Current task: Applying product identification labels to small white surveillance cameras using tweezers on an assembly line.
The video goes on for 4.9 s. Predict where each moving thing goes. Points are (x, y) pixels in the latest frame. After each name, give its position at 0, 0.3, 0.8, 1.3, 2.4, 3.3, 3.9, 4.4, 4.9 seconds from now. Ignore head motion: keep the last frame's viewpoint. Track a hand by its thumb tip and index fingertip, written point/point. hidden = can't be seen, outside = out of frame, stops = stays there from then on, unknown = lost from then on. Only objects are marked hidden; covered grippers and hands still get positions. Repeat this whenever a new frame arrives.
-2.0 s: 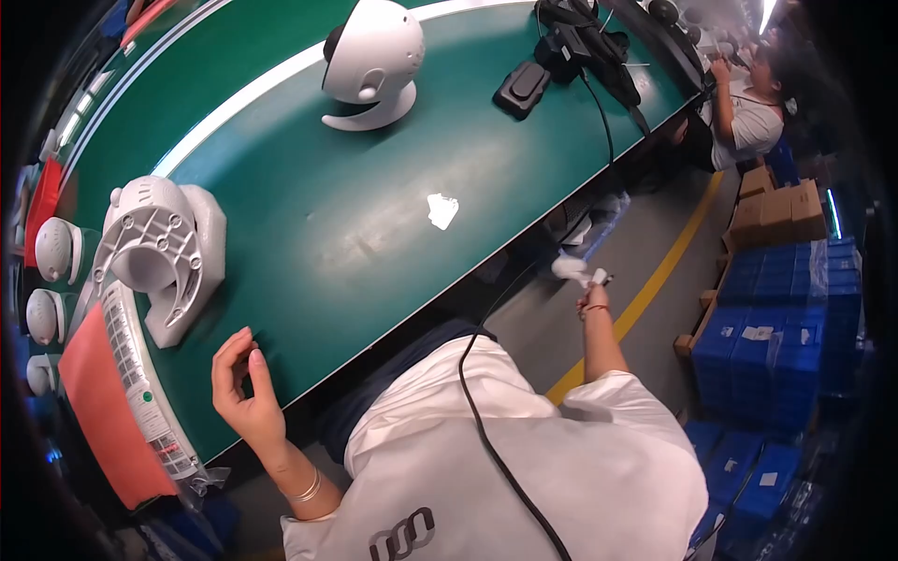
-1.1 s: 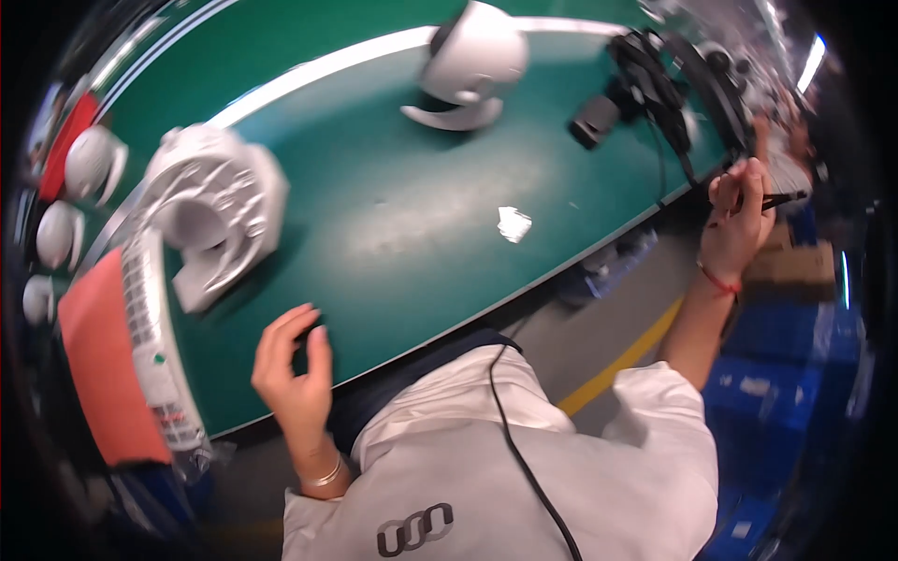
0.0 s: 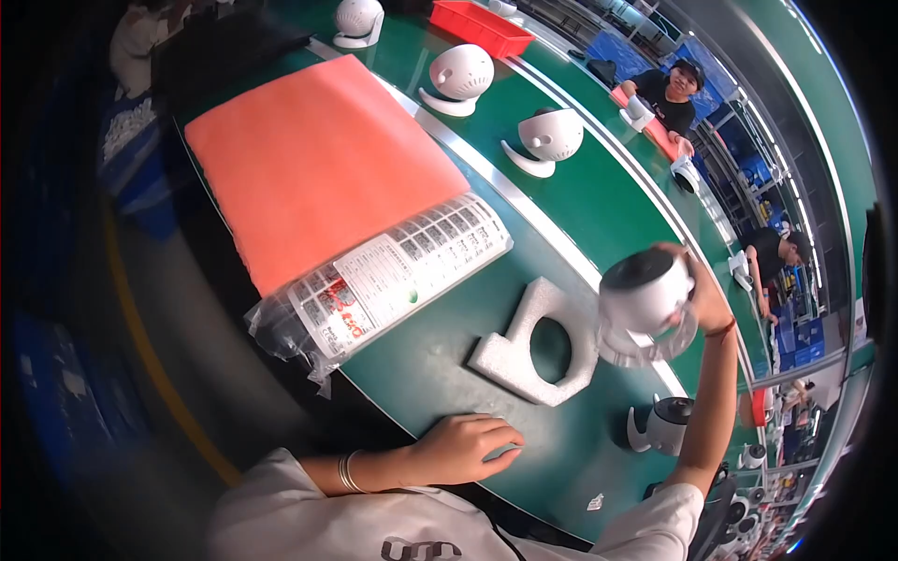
black tweezers: (587, 249) (577, 236) (563, 220) (598, 196) hidden (599, 462) (568, 473) (621, 484) (619, 487)
sheet of printed labels: hidden hidden hidden hidden (182, 506) (520, 466) (518, 473) (513, 464) (515, 473)
white surveillance camera: (645, 302) (664, 240) (705, 373) stops
white surveillance camera: (547, 137) (547, 137) (547, 137) (607, 182) (590, 346) stops
left hand: (515, 451)/(514, 444) (517, 455)/(517, 447) (502, 460)/(509, 450) (303, 349)/(300, 341) (144, 509)/(104, 473) (490, 478)/(507, 392) (501, 466)/(518, 440) (500, 446)/(501, 438) (495, 449)/(501, 446)
right hand: (664, 322)/(660, 247) (659, 257)/(692, 217) (577, 217)/(576, 193) (603, 208)/(618, 209) (553, 457)/(565, 439) (563, 479)/(541, 459) (559, 481)/(559, 479) (592, 478)/(615, 450) (604, 468)/(593, 456)

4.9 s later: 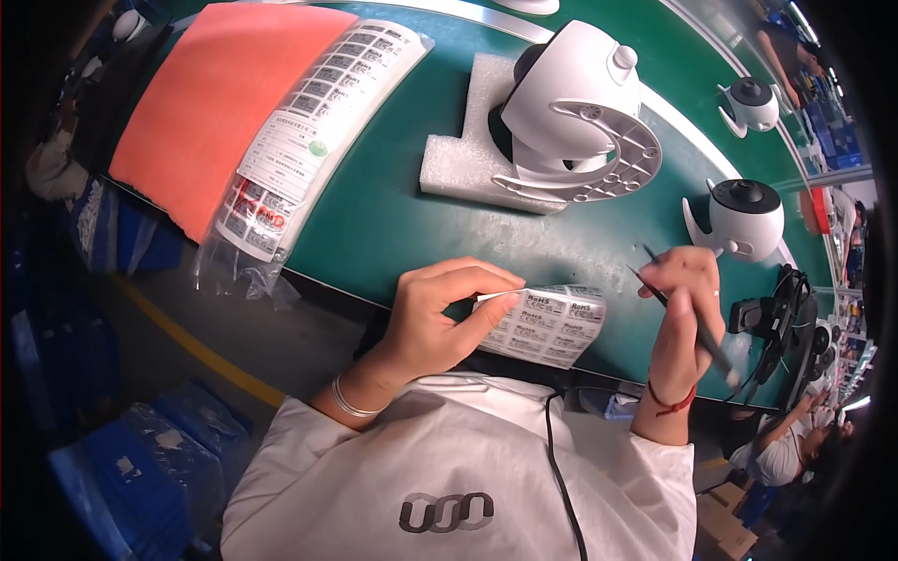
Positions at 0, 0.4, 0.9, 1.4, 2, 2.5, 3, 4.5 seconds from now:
black tweezers: (693, 323) (679, 323) (685, 322) (614, 368) (575, 231) (570, 230) (574, 288) hidden
sheet of printed labels: (544, 325) (536, 313) (536, 308) (533, 312) (526, 311) (525, 312) (522, 312) (529, 318)
white surveillance camera: (578, 115) (578, 115) (578, 115) (578, 115) (578, 115) (578, 115) (578, 115) (714, 83)
left hand: (506, 298)/(512, 291) (508, 293)/(515, 275) (509, 295)/(510, 261) (518, 300)/(519, 263) (505, 303)/(510, 248) (506, 305)/(509, 252) (502, 302)/(506, 254) (505, 311)/(510, 278)
right hand: (666, 293)/(644, 277) (654, 303)/(664, 274) (654, 312)/(666, 284) (573, 342)/(579, 330) (591, 270)/(583, 245) (581, 259)/(574, 230) (563, 247)/(557, 222) (722, 137)/(694, 116)

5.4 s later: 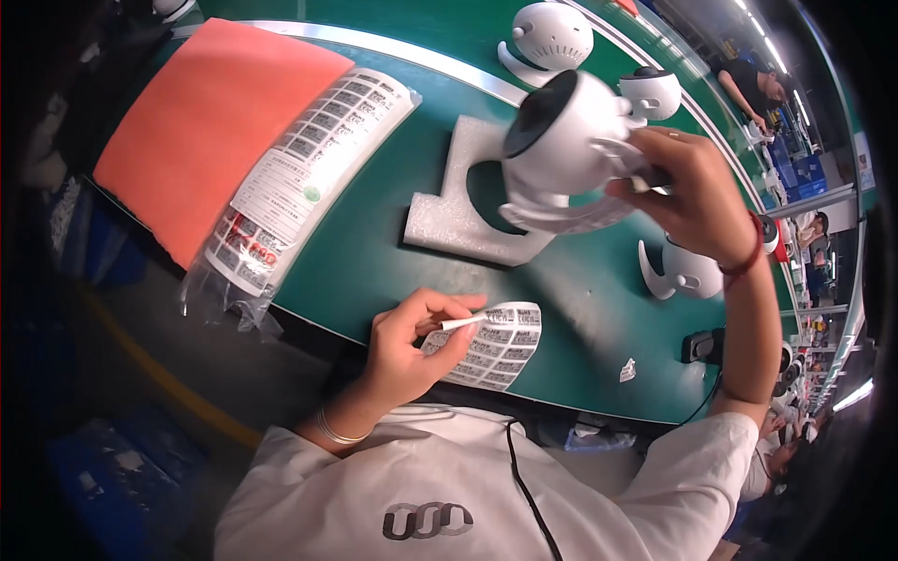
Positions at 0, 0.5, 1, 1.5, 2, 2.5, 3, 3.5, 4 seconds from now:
black tweezers: (648, 174) (548, 371) (606, 334) (581, 403) (602, 364) (534, 353) (566, 314) (570, 354) (611, 172)
sheet of printed labels: (491, 344) (485, 349) (478, 364) (478, 363) (468, 359) (460, 360) (458, 361) (436, 362) (437, 363)
white surveillance camera: (568, 147) (536, 187) (536, 187) (536, 187) (536, 187) (536, 187) (536, 187) (536, 187) (554, 127)
left hand: (467, 326)/(460, 314) (462, 322)/(449, 307) (470, 328)/(469, 321) (471, 338)/(470, 300) (470, 348)/(473, 294) (453, 348)/(452, 297) (453, 349)/(453, 299) (424, 351)/(419, 309) (427, 350)/(424, 313)
right hand: (619, 188)/(629, 167) (509, 336)/(523, 296) (570, 312)/(571, 318) (542, 378)/(546, 353) (553, 346)/(548, 332) (514, 313)/(510, 280) (517, 300)/(523, 283) (527, 323)/(527, 304) (577, 176)/(593, 154)

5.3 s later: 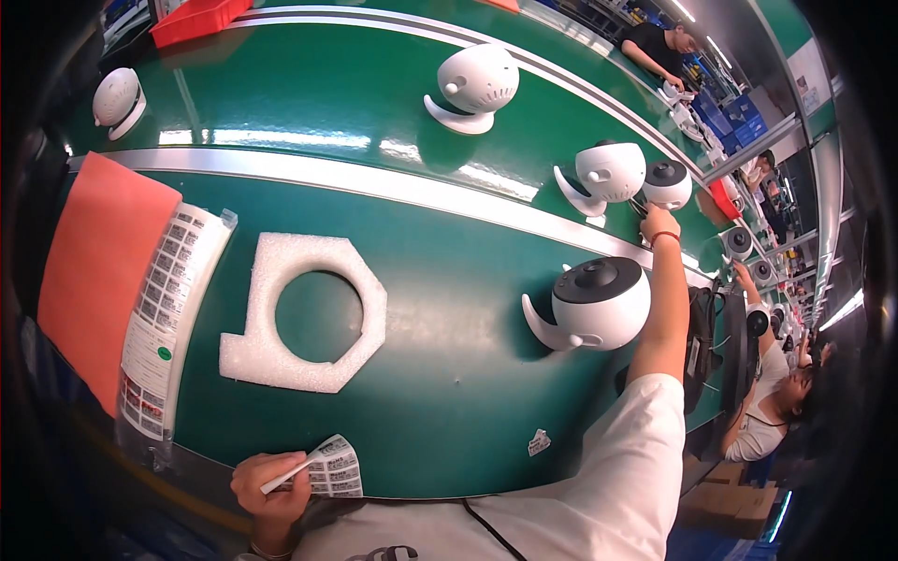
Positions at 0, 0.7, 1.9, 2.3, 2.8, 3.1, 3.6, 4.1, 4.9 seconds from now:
black tweezers: (638, 209) (731, 232) (628, 229) (682, 185) (685, 294) (395, 328) (376, 495) (393, 500) (423, 508)
sheet of printed labels: (326, 470) (330, 467) (317, 465) (326, 464) (344, 468) (326, 483) (320, 495) (313, 479) (308, 470)
white surveillance camera: (666, 184) (668, 198) (653, 413) stops
white surveillance camera: (608, 175) hidden (650, 192) (667, 182) (559, 203) (318, 302) stops
left hand: (302, 467)/(289, 460) (315, 458)/(297, 427) (280, 458)/(266, 454) (292, 455)/(278, 451) (319, 454)/(311, 449) (300, 464)/(293, 457) (297, 482)/(290, 473) (304, 461)/(271, 440) (302, 456)/(263, 418)
right hand: (651, 222)/(647, 208) (704, 228)/(713, 208) (634, 238)/(636, 222) (672, 191)/(679, 189) (638, 280)/(628, 261) (382, 355)/(374, 313) (347, 488)/(339, 476) (347, 463)/(345, 452) (388, 494)/(382, 479)

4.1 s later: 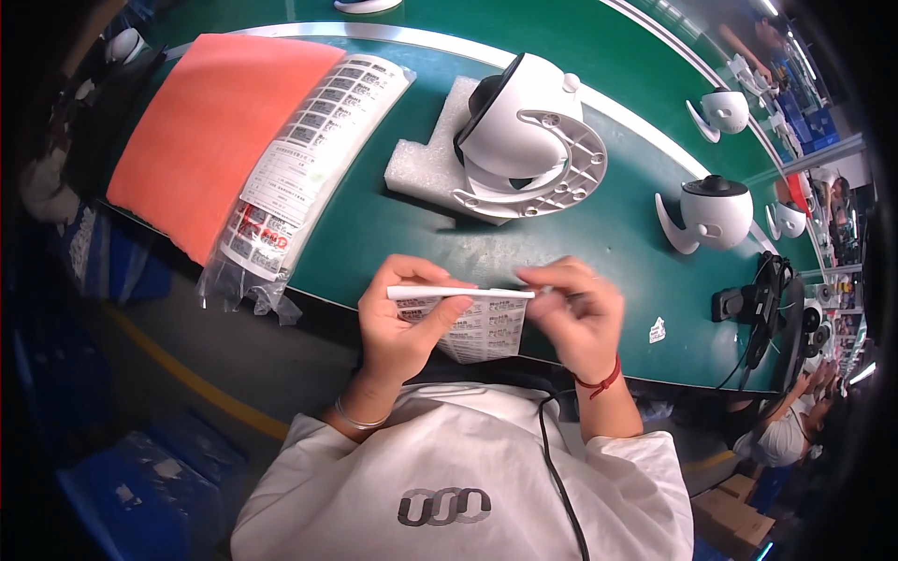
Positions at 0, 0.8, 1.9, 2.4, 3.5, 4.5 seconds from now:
black tweezers: (571, 336) (600, 344) (594, 321) (570, 283) (557, 249) hidden
white surveillance camera: (530, 136) (530, 136) (530, 136) (530, 136) (530, 136) outside
left hand: (466, 301)/(437, 272) (462, 298)/(436, 246) (456, 310)/(442, 249) (457, 317)/(446, 260) (456, 319)/(448, 265) (461, 319)/(461, 283)
right hand: (520, 301)/(521, 288) (560, 335)/(570, 306) (544, 332)/(548, 306) (558, 292)/(565, 277) (534, 250)/(542, 231) (486, 24)/(488, 25)

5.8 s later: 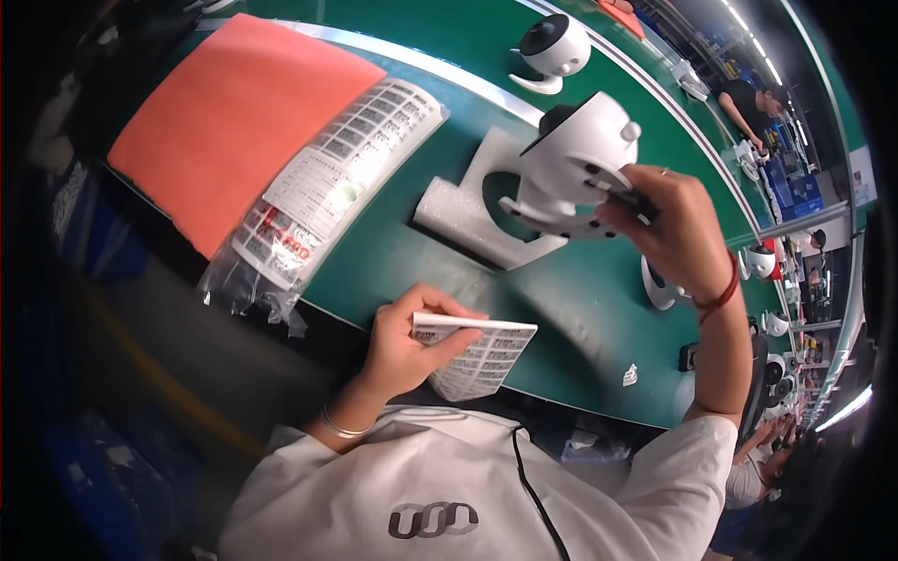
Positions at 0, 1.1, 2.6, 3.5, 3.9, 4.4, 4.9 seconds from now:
black tweezers: (631, 201) (573, 355) (549, 376) (579, 351) (523, 348) (479, 364) (438, 344)
sheet of printed labels: (477, 355) (504, 364) (489, 348) (483, 357) (470, 434) (450, 432) (426, 412)
white surveillance camera: (578, 161) (555, 189) (555, 189) (555, 189) (555, 189) (555, 189) (580, 146)
left hand: (476, 333)/(461, 315) (484, 351)/(482, 333) (477, 334)/(479, 284) (470, 339)/(481, 310) (516, 375)/(509, 371) (456, 313)/(484, 338) (437, 311)/(467, 343)
right hand: (606, 210)/(617, 198) (529, 347)/(538, 345) (522, 369)/(525, 343) (571, 359)/(578, 352) (534, 370)/(529, 362) (509, 352)/(489, 356) (611, 180)/(619, 155)

